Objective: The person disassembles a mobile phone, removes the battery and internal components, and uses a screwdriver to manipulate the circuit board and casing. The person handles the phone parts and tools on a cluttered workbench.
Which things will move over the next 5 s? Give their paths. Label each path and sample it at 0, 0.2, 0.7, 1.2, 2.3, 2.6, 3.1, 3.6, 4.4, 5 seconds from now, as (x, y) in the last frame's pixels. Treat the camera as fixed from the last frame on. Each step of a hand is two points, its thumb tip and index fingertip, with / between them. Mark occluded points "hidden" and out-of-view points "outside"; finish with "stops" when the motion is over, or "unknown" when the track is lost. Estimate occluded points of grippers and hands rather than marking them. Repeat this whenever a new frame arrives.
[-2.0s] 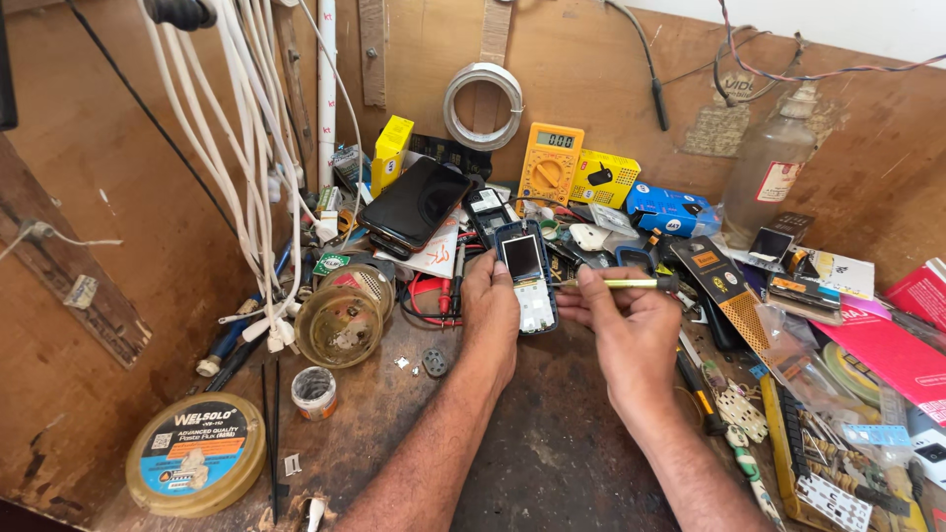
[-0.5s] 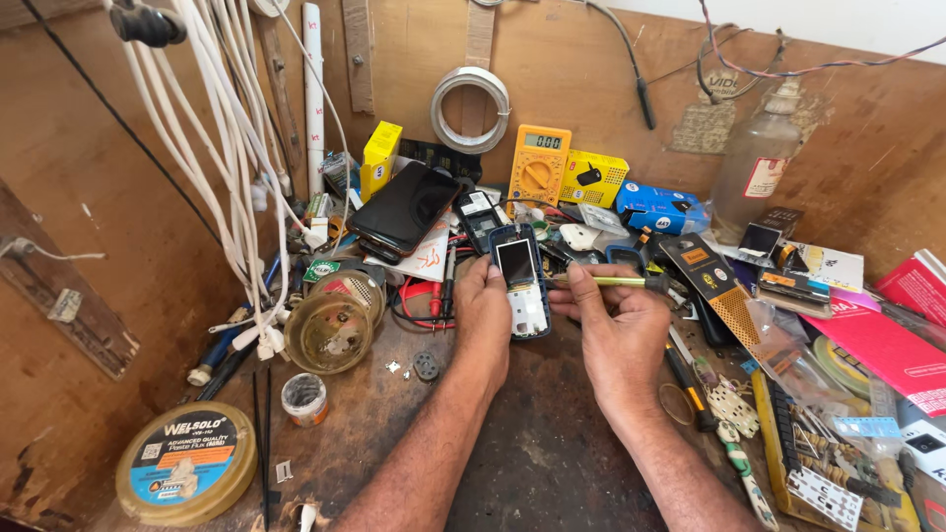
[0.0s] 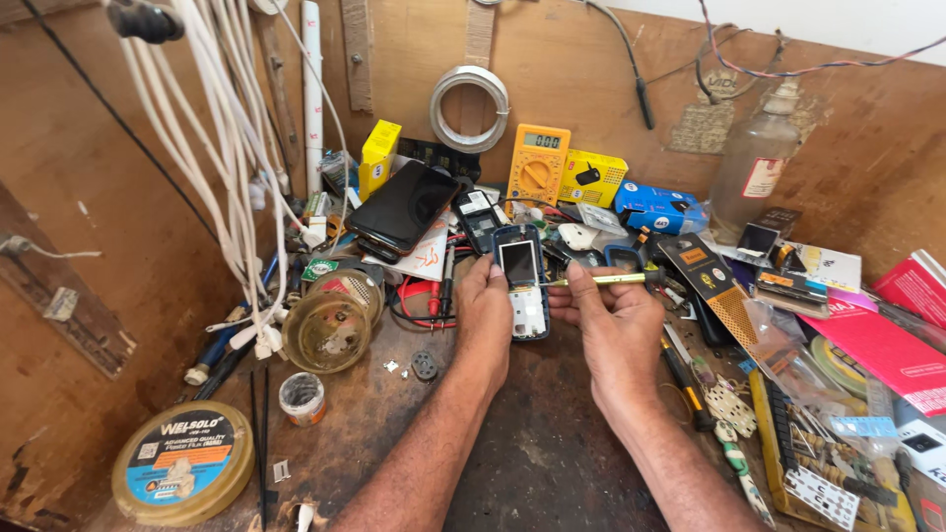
phone circuit board with screen: (523, 288) (522, 289) (526, 289) (521, 290) (509, 301) (503, 298) (503, 292) (514, 288) (515, 283) (521, 282)
blue phone casing: (540, 278) (539, 278) (540, 278) (538, 276) (538, 278) (560, 267) (539, 253) (530, 233) stops
yellow-green screwdriver: (608, 279) (612, 281) (601, 284) (605, 282) (586, 297) (614, 290) (604, 270) (606, 288) (573, 300) (576, 301)
left hand: (496, 268)/(511, 254) (495, 269)/(510, 259) (499, 264)/(524, 261) (494, 250)/(514, 249) (491, 258)/(514, 255) (485, 256)/(514, 240) (459, 244)/(517, 240) (472, 232)/(530, 224) (476, 227)/(530, 212) (481, 219)/(536, 214)
right hand: (574, 268)/(566, 274) (580, 269)/(571, 276) (567, 276)/(558, 280) (578, 274)/(567, 279) (551, 297)/(557, 313) (582, 283)/(580, 296) (578, 261)/(573, 256) (574, 285)/(569, 309) (541, 316)/(538, 325) (544, 315)/(541, 323)

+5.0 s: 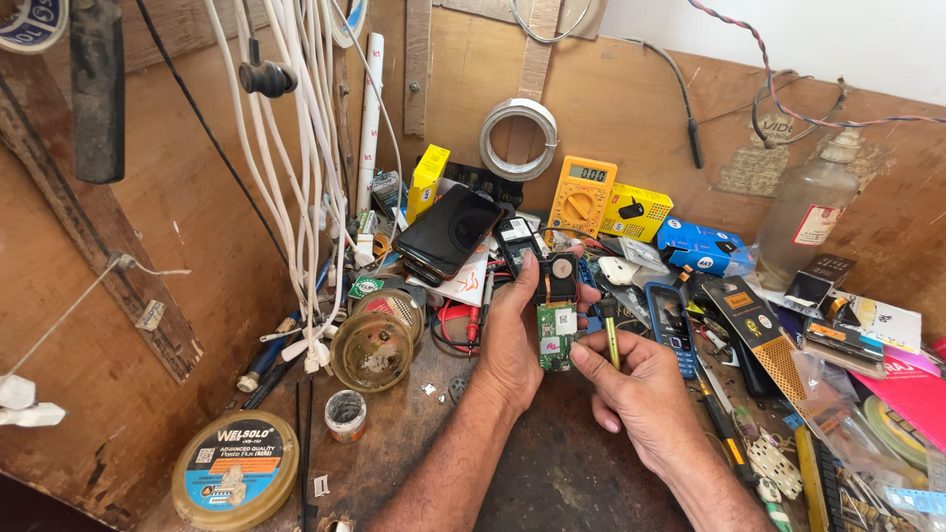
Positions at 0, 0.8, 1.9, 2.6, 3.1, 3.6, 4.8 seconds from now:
phone circuit board with screen: (557, 316) (575, 308) (582, 307) (581, 309) (581, 307) (590, 306) (598, 308)
yellow-green screwdriver: (612, 340) (637, 332) (638, 336) (638, 335) (638, 334) (647, 333) (656, 330)
left hand: (524, 253)/(578, 251) (575, 310)/(577, 288) (585, 310)/(577, 277) (585, 310)/(579, 277) (585, 310)/(579, 280) (586, 313)/(571, 281) (590, 315)/(579, 285)
right hand: (578, 352)/(574, 358) (617, 325)/(602, 340) (605, 341)/(601, 333) (606, 341)/(601, 334) (608, 337)/(601, 334) (606, 337)/(603, 336) (620, 327)/(616, 333)

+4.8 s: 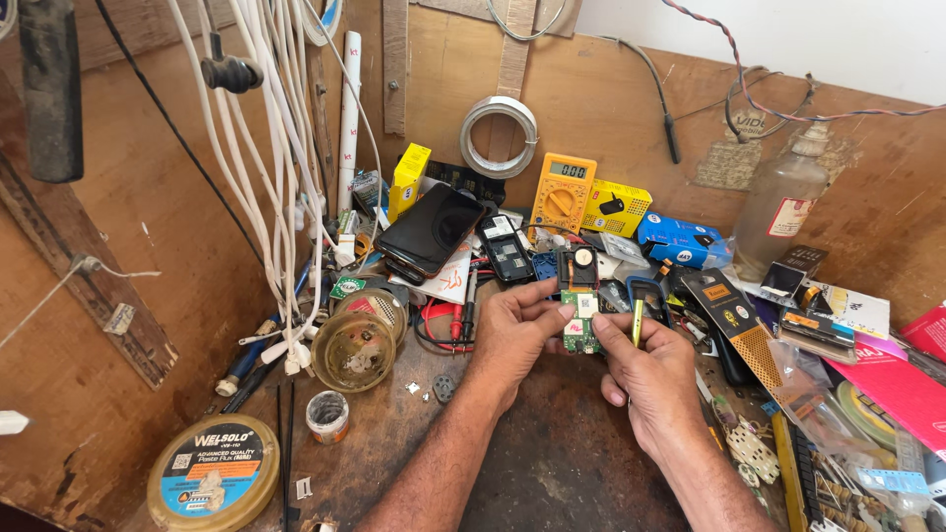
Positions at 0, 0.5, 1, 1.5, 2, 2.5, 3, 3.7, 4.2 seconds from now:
phone circuit board with screen: (579, 303) (585, 302) (546, 297) (506, 278) (552, 305) (598, 340) (612, 349) (575, 318) (562, 313)
yellow-green screwdriver: (637, 324) (640, 329) (616, 330) (574, 336) (582, 338) (596, 358) (610, 378) stops
left hand: (571, 310)/(561, 281) (574, 305)/(555, 275) (538, 284)/(550, 280) (518, 283)/(513, 266) (555, 312)/(559, 285) (605, 348)/(605, 320) (614, 350)/(618, 330) (580, 328)/(584, 304) (566, 325)/(571, 300)
right hand: (602, 321)/(598, 327) (603, 319)/(604, 319) (580, 321)/(586, 319) (579, 348)/(587, 338) (594, 359)/(601, 342) (822, 396)/(831, 389) (841, 478)/(856, 480) (870, 436)/(882, 415) (855, 423)/(851, 404)

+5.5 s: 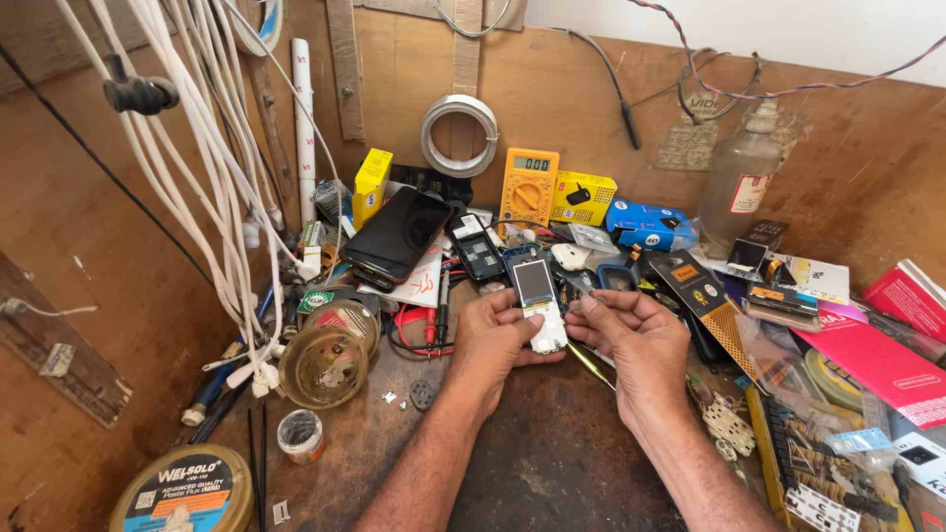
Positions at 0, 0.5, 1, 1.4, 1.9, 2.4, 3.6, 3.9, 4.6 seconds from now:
phone circuit board with screen: (540, 304) (534, 296) (532, 295) (533, 297) (533, 299) (531, 297) (539, 294) (560, 321) (536, 313)
left hand: (541, 315)/(543, 295) (534, 304)/(530, 290) (535, 307)/(531, 294) (536, 307)/(532, 296) (536, 308)/(531, 297) (535, 308)/(531, 297) (549, 304)/(535, 283) (568, 351)/(576, 295) (543, 332)/(534, 289)
right hand: (592, 302)/(592, 297) (595, 311)/(595, 301) (588, 315)/(591, 308) (584, 317)/(588, 307) (582, 320)/(585, 312) (581, 322)/(582, 316) (583, 317)/(578, 313) (588, 325)/(582, 324) (580, 343)/(574, 334)

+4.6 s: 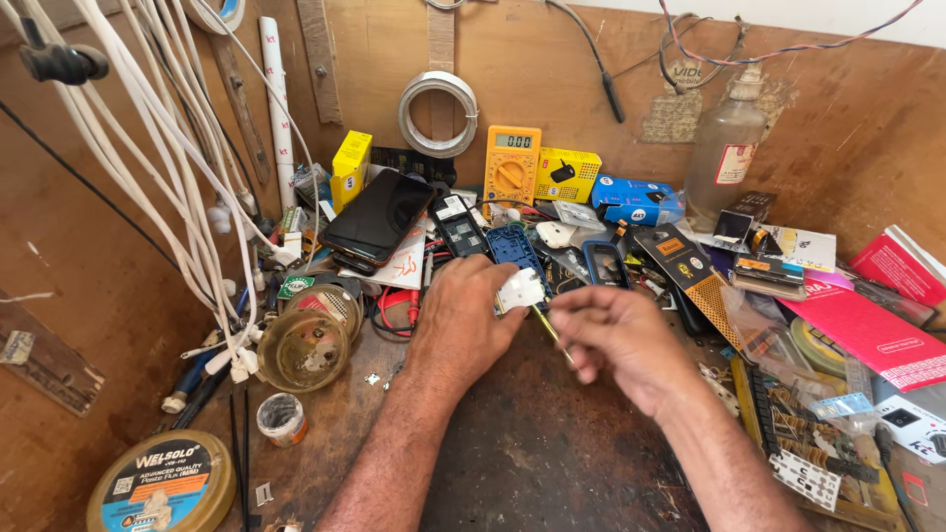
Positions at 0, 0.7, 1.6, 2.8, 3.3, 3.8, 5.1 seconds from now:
right hand: (562, 320)/(557, 312) (576, 293)/(576, 288) (570, 295)/(570, 294) (559, 299)/(561, 297) (573, 292)/(577, 290) (569, 294)/(568, 292) (575, 294)/(576, 291)

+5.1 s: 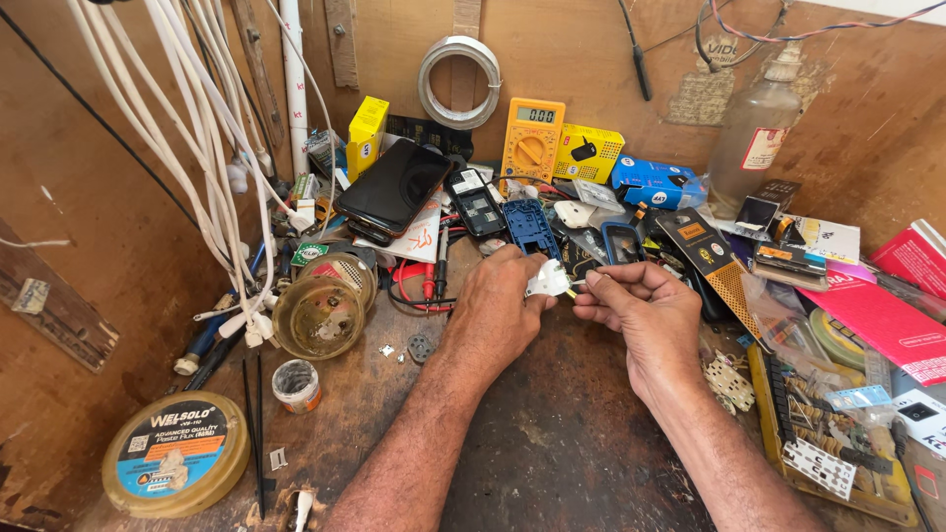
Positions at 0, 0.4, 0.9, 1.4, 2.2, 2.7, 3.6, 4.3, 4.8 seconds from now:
phone circuit board with screen: (545, 279) (546, 280) (547, 281) (534, 262) (534, 296) (536, 295) (538, 300) stops
left hand: (548, 298)/(542, 257) (549, 298)/(543, 257) (547, 300)/(544, 259) (545, 283)/(525, 240) (530, 284)/(524, 259) (533, 284)/(523, 257) (534, 289)/(528, 262) (537, 289)/(530, 273) (537, 286)/(531, 273)
right hand: (596, 277)/(598, 274) (593, 277)/(592, 274) (582, 278)/(585, 274) (609, 283)/(606, 272) (562, 262)/(556, 254) (554, 270)/(554, 253) (547, 261)/(558, 262) stops

